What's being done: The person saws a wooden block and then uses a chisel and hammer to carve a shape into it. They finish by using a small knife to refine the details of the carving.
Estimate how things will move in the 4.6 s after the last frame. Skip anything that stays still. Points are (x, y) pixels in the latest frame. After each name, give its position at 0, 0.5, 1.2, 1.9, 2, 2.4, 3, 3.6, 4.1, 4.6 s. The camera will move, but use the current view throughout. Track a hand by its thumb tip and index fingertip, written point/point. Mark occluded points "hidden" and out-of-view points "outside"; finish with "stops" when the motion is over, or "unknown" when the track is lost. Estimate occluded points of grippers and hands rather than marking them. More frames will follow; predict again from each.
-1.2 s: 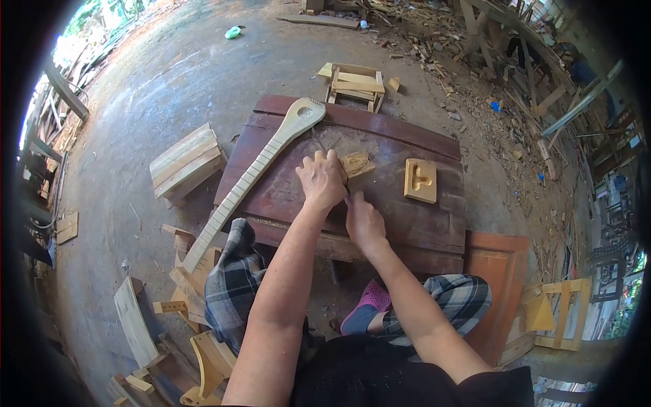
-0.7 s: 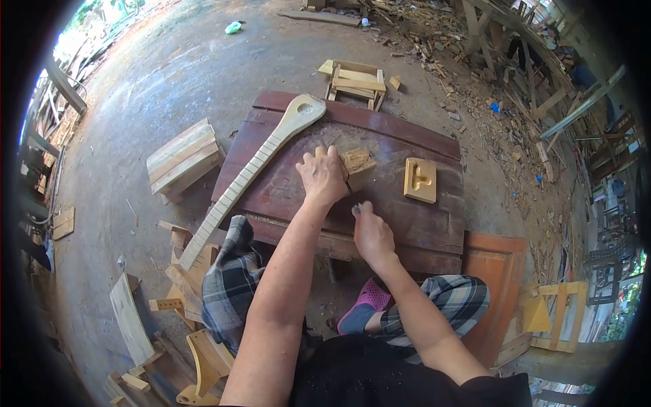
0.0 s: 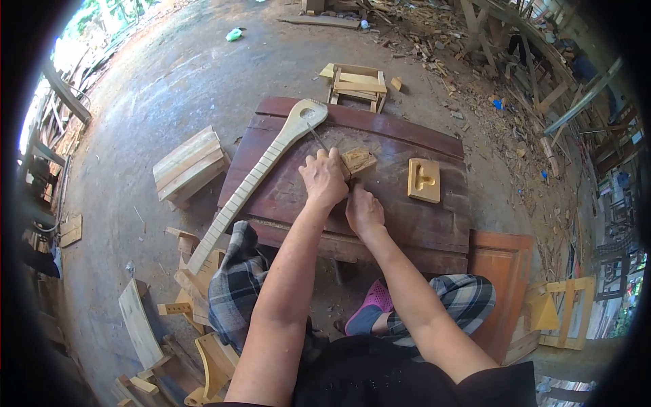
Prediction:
thin-bladed hand saw: (337, 168) (348, 179) (344, 168) (357, 191) (353, 182) (355, 185) (350, 176) (358, 191) (352, 180) (346, 169)
right hand: (354, 193)/(358, 192) (357, 202)/(364, 202) (356, 195)/(360, 195) (363, 213)/(369, 212) (359, 200)/(365, 202) (360, 202)/(366, 204) (359, 202)/(366, 203) (362, 211)/(368, 211) (359, 201)/(365, 202) (357, 193)/(363, 195)

